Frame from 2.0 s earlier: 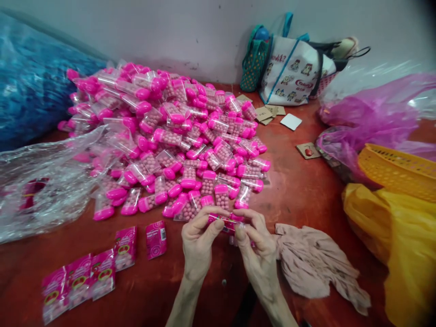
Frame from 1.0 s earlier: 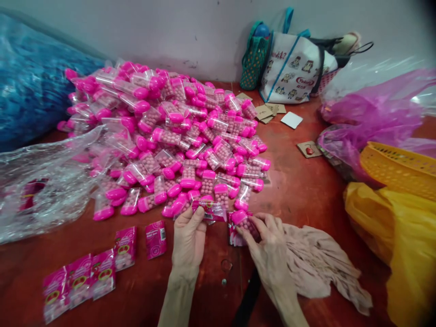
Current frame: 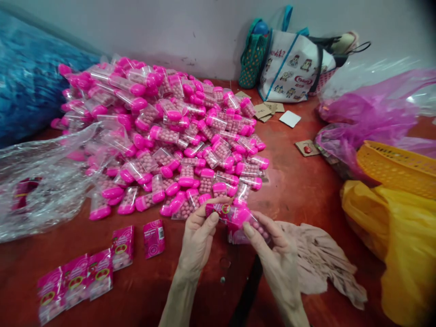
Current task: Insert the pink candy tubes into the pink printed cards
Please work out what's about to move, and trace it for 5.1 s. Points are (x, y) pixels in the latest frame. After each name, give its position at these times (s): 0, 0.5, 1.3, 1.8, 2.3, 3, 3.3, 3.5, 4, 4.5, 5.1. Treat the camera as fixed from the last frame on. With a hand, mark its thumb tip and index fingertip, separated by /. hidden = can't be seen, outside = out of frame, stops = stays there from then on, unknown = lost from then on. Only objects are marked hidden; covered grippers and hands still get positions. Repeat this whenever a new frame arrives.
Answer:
pink printed card sleeve: (219, 211) (218, 212) (213, 209) (218, 205) (216, 206) (221, 208) (215, 205) (214, 203) (220, 204) (211, 204) (216, 202)
clear candy tube with pink cap: (248, 223) (247, 230) (237, 226) (235, 224) (232, 226) (234, 228) (227, 227) (227, 222) (233, 225) (226, 224) (223, 222)
left hand: (219, 212)/(224, 199) (220, 213)/(221, 195) (219, 208)/(215, 196) (223, 211)/(229, 213) (228, 216)/(232, 211) (232, 220)/(240, 220) (221, 213)/(232, 210) (221, 210)/(232, 210) (229, 215)/(239, 209) (227, 213)/(235, 212) (222, 212)/(230, 211)
right hand: (247, 228)/(248, 215) (245, 233)/(243, 218) (232, 231)/(234, 221) (230, 230)/(230, 223) (231, 232)/(229, 221) (229, 233)/(225, 234) (225, 237)/(222, 224) (228, 233)/(221, 228) (232, 235)/(225, 232) (225, 233)/(219, 230) (226, 230)/(221, 240)

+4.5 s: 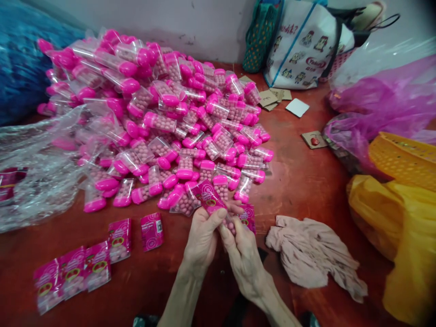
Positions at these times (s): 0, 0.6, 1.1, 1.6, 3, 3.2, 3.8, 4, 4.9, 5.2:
pink printed card sleeve: (211, 199) (216, 197) (219, 193) (227, 195) (235, 191) (241, 196) (253, 203) (256, 206) (253, 203) (252, 201)
clear candy tube with pink cap: (226, 220) (224, 218) (226, 214) (230, 219) (227, 214) (231, 218) (237, 223) (237, 227) (236, 224) (234, 223)
left hand: (228, 209)/(237, 207) (223, 207)/(232, 206) (223, 207)/(237, 204) (232, 212)/(242, 207) (231, 217)/(237, 221) (234, 218)/(238, 224) (243, 227)/(245, 227) (254, 237)/(249, 233) (248, 229)/(247, 226) (247, 226)/(240, 224)
right hand: (225, 229)/(219, 225) (226, 226)/(221, 236) (230, 224)/(223, 236) (233, 227)/(224, 221) (235, 207)/(227, 207) (238, 212)/(232, 210) (233, 215)/(229, 219) (240, 210)/(237, 204) (234, 211)/(236, 214) (235, 213)/(236, 208)

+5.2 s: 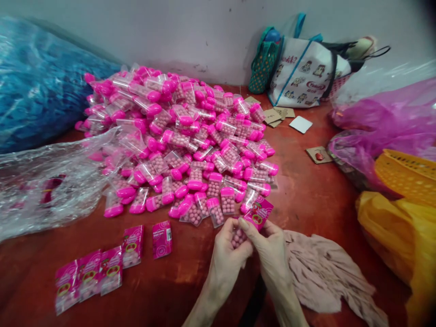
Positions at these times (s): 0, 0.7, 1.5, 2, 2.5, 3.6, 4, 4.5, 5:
pink printed card sleeve: (258, 213) (252, 210) (259, 211) (254, 208) (257, 208) (258, 207) (230, 219) (230, 217) (220, 209)
clear candy tube with pink cap: (241, 234) (235, 229) (243, 231) (240, 227) (245, 231) (255, 234) (235, 245) (237, 238) (234, 230)
left hand: (253, 237)/(247, 236) (242, 228)/(240, 225) (247, 233)/(243, 216) (244, 227)/(242, 218) (238, 224)/(242, 222) (237, 229)/(241, 234) (227, 218)/(227, 225) (232, 221)/(238, 228) (227, 220)/(229, 217)
right hand: (242, 224)/(243, 220) (242, 224)/(241, 217) (248, 219)/(247, 224) (244, 220)/(240, 219) (252, 217)/(247, 223) (257, 215)/(252, 222) (233, 237)/(230, 229) (232, 241)/(235, 252) (237, 240)/(232, 237)

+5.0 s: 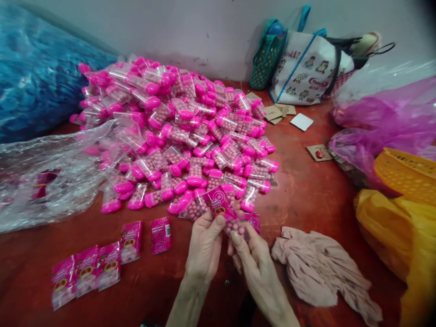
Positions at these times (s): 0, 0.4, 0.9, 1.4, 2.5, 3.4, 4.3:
pink printed card sleeve: (220, 205) (224, 204) (221, 207) (227, 203) (227, 197) (242, 203) (229, 209)
clear candy tube with pink cap: (234, 226) (235, 225) (231, 227) (233, 221) (235, 217) (253, 223) (240, 228)
left hand: (227, 216)/(229, 213) (230, 216)/(233, 217) (230, 214)/(240, 212) (224, 217)/(226, 216) (231, 210)/(229, 215) (252, 226)/(245, 223) (246, 213)/(250, 207)
right hand: (236, 236)/(231, 233) (234, 235)/(231, 225) (230, 237)/(229, 229) (236, 227)/(231, 236) (239, 224)/(233, 232) (258, 234)/(242, 234) (240, 240)/(230, 249)

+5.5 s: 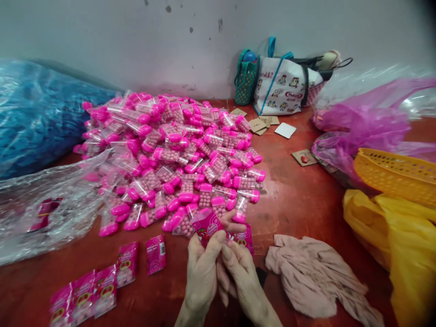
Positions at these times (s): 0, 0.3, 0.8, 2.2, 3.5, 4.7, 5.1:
pink printed card sleeve: (207, 227) (209, 226) (214, 223) (226, 212) (249, 222) (163, 266) (146, 263)
clear candy tube with pink cap: (217, 242) (218, 242) (223, 238) (228, 222) (241, 228) (162, 273) (143, 270)
pink card sleeve with barcode: (156, 254) (156, 254) (156, 254) (156, 254) (156, 254) (156, 254) (144, 244)
left hand: (225, 229)/(226, 223) (224, 231)/(229, 227) (225, 228)/(228, 232) (233, 229)/(241, 224) (240, 237)/(243, 240) (165, 291)/(152, 285) (153, 283)/(140, 283)
right hand: (223, 248)/(218, 263) (220, 253)/(214, 259) (220, 246)/(212, 258) (235, 238)/(226, 242) (238, 230)/(237, 235) (282, 275)/(284, 259) (288, 270)/(285, 261)

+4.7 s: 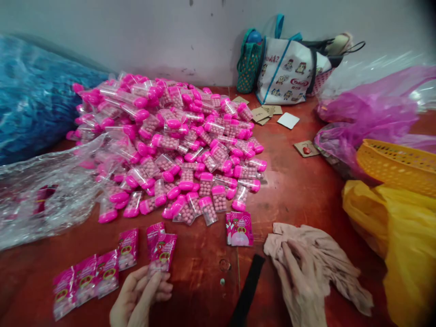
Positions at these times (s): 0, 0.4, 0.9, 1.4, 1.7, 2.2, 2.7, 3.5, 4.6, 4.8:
pink printed card sleeve: (163, 252) (145, 249) (156, 250) (219, 248) (218, 249) (209, 248) (193, 251) (169, 255) stops
clear candy tube with pink cap: (161, 258) (143, 256) (154, 258) (215, 254) (216, 253) (207, 251) (192, 254) (169, 258) stops
pink card sleeve with barcode: (155, 237) (143, 231) (144, 236) stops
pink printed card sleeve: (240, 229) (240, 229) (240, 229) (240, 229) (240, 229) (240, 229) (240, 229) (240, 226) (229, 232) (227, 231)
left hand: (165, 274)/(152, 269) (153, 267)/(140, 268) (155, 271)/(147, 270) (211, 270)/(207, 270) (212, 264)/(204, 260) (202, 268)/(197, 260) unknown
right hand: (279, 260)/(281, 245) (285, 255)/(283, 247) (289, 254)/(286, 247) (206, 256)/(210, 257) (205, 255)/(214, 263) (214, 257)/(215, 251) (292, 260)/(291, 254) (255, 232)/(251, 235) (239, 241)/(234, 253) (238, 238)/(234, 254)

